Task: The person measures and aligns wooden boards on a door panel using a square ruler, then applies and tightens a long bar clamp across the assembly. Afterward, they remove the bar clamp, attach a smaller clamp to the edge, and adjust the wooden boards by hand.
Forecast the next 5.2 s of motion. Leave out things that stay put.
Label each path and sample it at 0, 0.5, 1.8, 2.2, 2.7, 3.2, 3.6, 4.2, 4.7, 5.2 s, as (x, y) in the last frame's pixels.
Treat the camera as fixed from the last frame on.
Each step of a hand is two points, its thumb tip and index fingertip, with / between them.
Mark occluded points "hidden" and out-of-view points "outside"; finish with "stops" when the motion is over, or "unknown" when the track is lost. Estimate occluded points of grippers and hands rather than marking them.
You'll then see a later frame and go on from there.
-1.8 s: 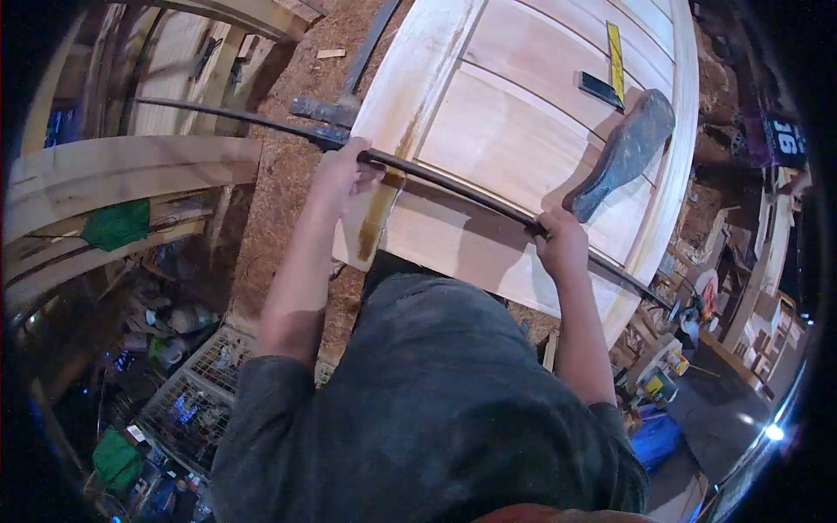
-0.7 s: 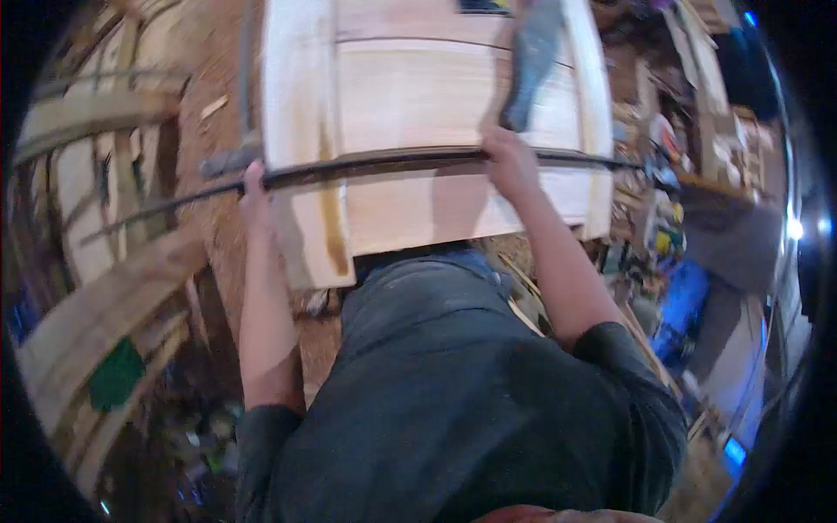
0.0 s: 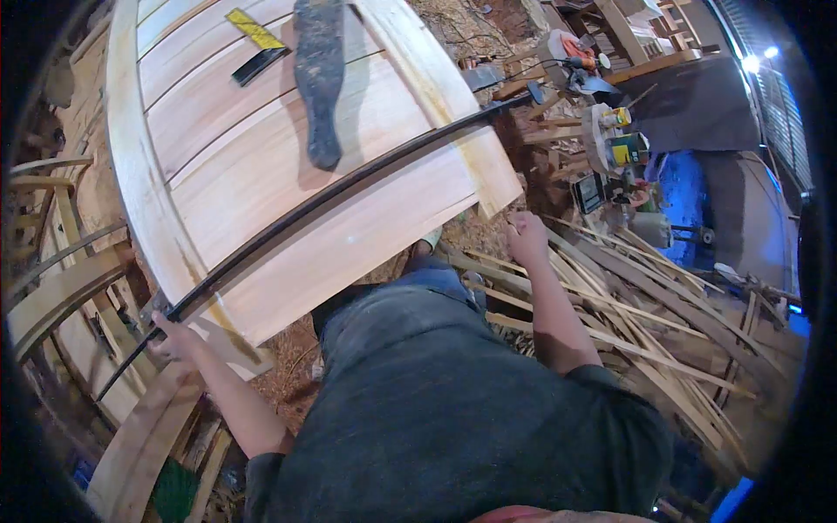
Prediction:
long dark metal bar clamp: (333, 191) (407, 146) (436, 128) (449, 119) (426, 141) (433, 133) (419, 140) (416, 144) (381, 163) (385, 163)
left hand: (154, 312)/(153, 326) (436, 147)/(406, 148) (425, 146)/(409, 143) (426, 146)/(410, 143) (424, 147)/(411, 139) (429, 146)/(412, 142) (422, 149)/(405, 146) (424, 148)/(401, 150) stops
right hand: (511, 228)/(516, 221) (558, 224)/(557, 227) (546, 99)/(541, 94) (531, 59)/(532, 56) (494, 77)/(492, 85) (511, 82)/(513, 95) (525, 93)/(510, 94) (532, 96)/(531, 114) (532, 119)/(531, 105) (546, 111)/(547, 106)

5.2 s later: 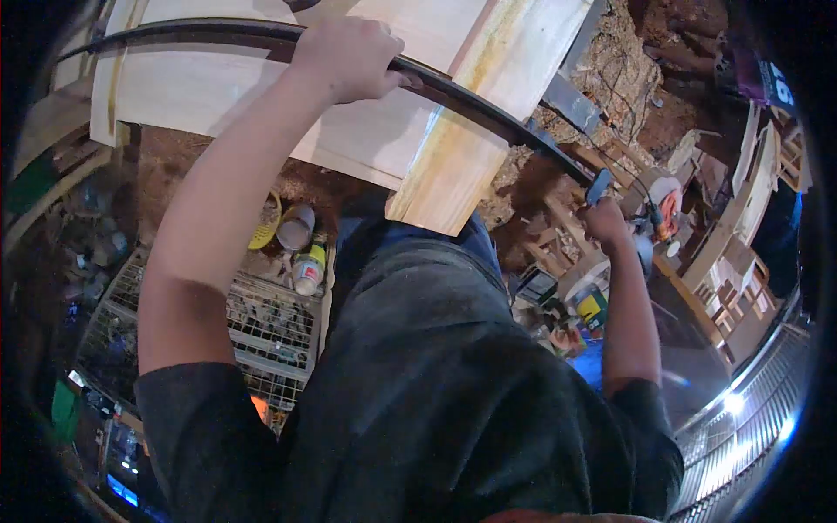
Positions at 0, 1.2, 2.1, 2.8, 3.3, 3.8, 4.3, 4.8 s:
long dark metal bar clamp: (373, 58) (312, 73) (321, 34) (344, 38) (334, 51) (268, 48) (237, 3) (237, 3)
left hand: (397, 79)/(377, 55) (418, 80)/(408, 58) (597, 201)/(589, 173) (595, 187)/(589, 179) (599, 185)/(591, 174) (604, 185)/(595, 170) (617, 197)/(604, 179) (194, 120)/(180, 135)
right hand: (585, 211)/(592, 210) (661, 156)/(652, 153) (618, 154)/(622, 148) (621, 130)/(623, 119) (596, 113)/(594, 106) (566, 120)/(568, 112) (599, 101)/(597, 109) outside

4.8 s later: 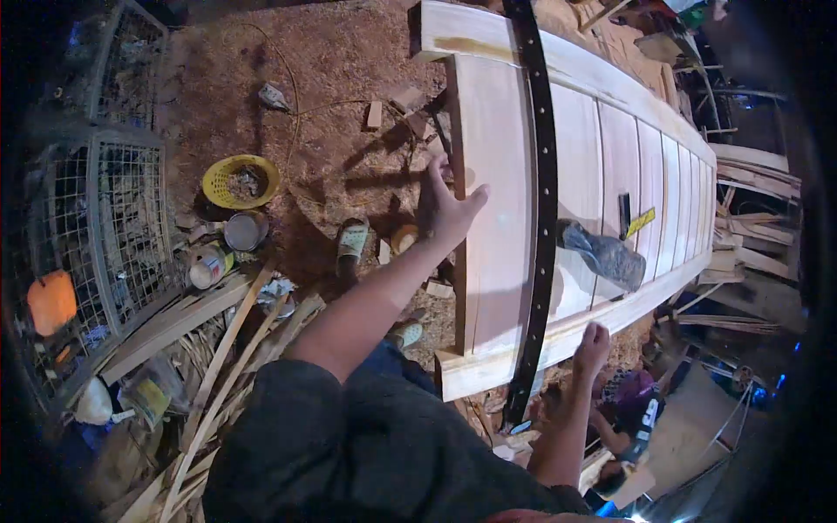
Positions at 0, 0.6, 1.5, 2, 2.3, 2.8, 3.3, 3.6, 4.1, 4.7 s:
long dark metal bar clamp: (547, 177) (547, 177) (547, 177) (547, 177) (547, 177) (547, 177) (547, 177) (507, 199) (502, 192) (501, 180)
left hand: (482, 188)/(449, 157) (481, 130)/(458, 126) (476, 106)/(464, 99) (484, 111)/(471, 108) (485, 102)/(480, 110) (460, 139)/(439, 119) (516, 447)/(528, 440) (514, 432)/(526, 421) (523, 433)/(521, 424) (522, 433)/(519, 425)
right hand: (594, 323)/(592, 327) (570, 240)/(555, 250) (568, 238)/(559, 247) (569, 239)/(557, 253) (571, 236)/(558, 250) (589, 371)/(586, 372) (507, 445)/(502, 439) (507, 432)/(506, 424) (527, 408)/(522, 410) (534, 401)/(514, 398)

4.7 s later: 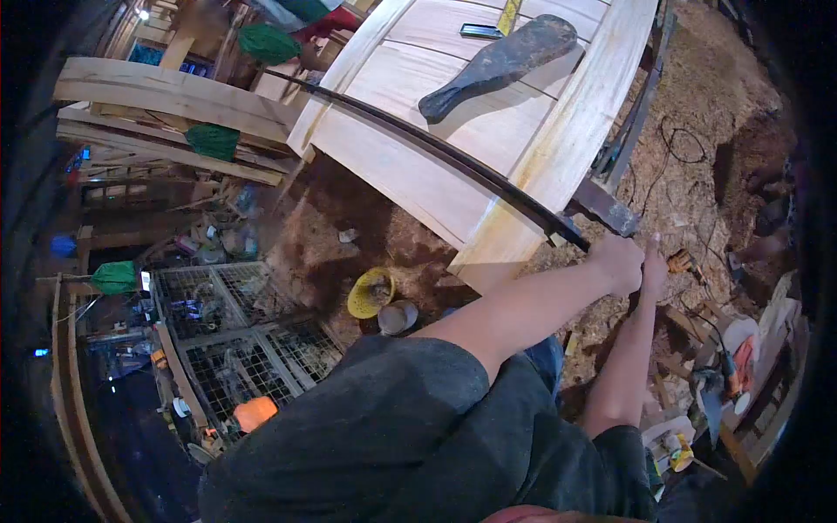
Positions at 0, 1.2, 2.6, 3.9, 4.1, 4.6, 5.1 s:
long dark metal bar clamp: (418, 135) (420, 131) (416, 124) (413, 120) (412, 119) (421, 124) (400, 95)
left hand: (626, 276)/(623, 271) (630, 276)/(625, 267) (555, 239)/(564, 234) (557, 252)/(573, 239) (560, 250)/(572, 236) (521, 258)/(526, 227) (344, 220)/(340, 216)
right hand: (652, 232)/(646, 252) (647, 282)/(648, 289) (654, 265)/(655, 263) (602, 344)/(611, 336) (663, 307)/(668, 305) (611, 282)/(632, 253) (608, 183)/(616, 158)

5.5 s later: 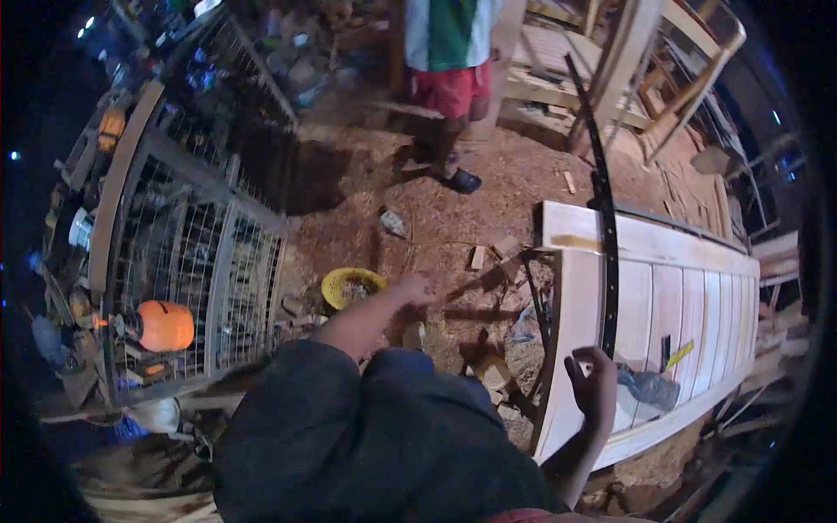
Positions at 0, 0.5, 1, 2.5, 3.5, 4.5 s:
left hand: (426, 302)/(423, 297) (359, 269)/(356, 269) (321, 202)/(319, 207) (293, 188)/(293, 191) (287, 181)/(289, 187) (277, 165)/(280, 170)
right hand: (569, 361)/(579, 355) (455, 178)/(457, 163) (343, 58)/(340, 54) (202, 11)/(195, 2) (198, 16)/(198, 5) (203, 51)/(201, 56)

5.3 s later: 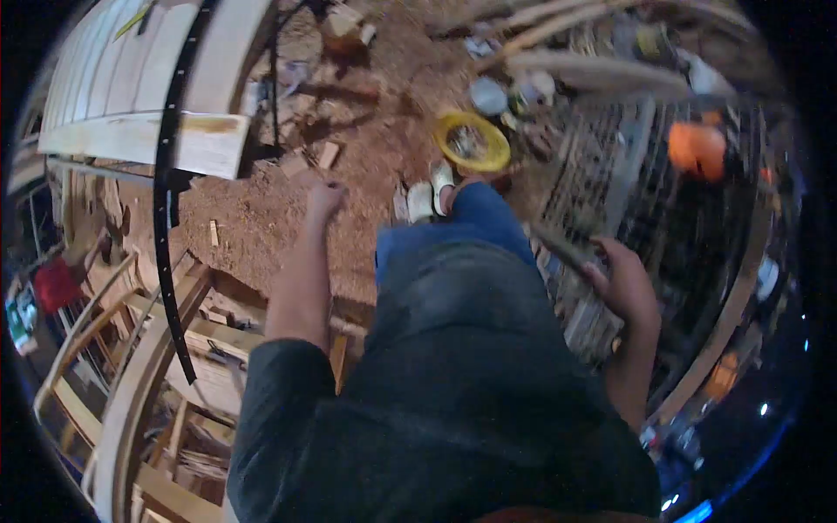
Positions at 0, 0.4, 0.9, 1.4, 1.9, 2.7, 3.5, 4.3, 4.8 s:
long dark metal bar clamp: (187, 55) (187, 55) (187, 55) (187, 55) (242, 42) (262, 35) (347, 22) (344, 56) (340, 52)
left hand: (349, 187)/(343, 186) (292, 38)/(291, 36) (195, 46)/(203, 48) (184, 13)/(202, 9) outside/(217, 7) (163, 81)/(170, 75) (233, 50)/(239, 41) (279, 93)/(281, 88) (225, 113)/(218, 104)
right hand: (591, 268)/(597, 239) (503, 16)/outside outside unknown

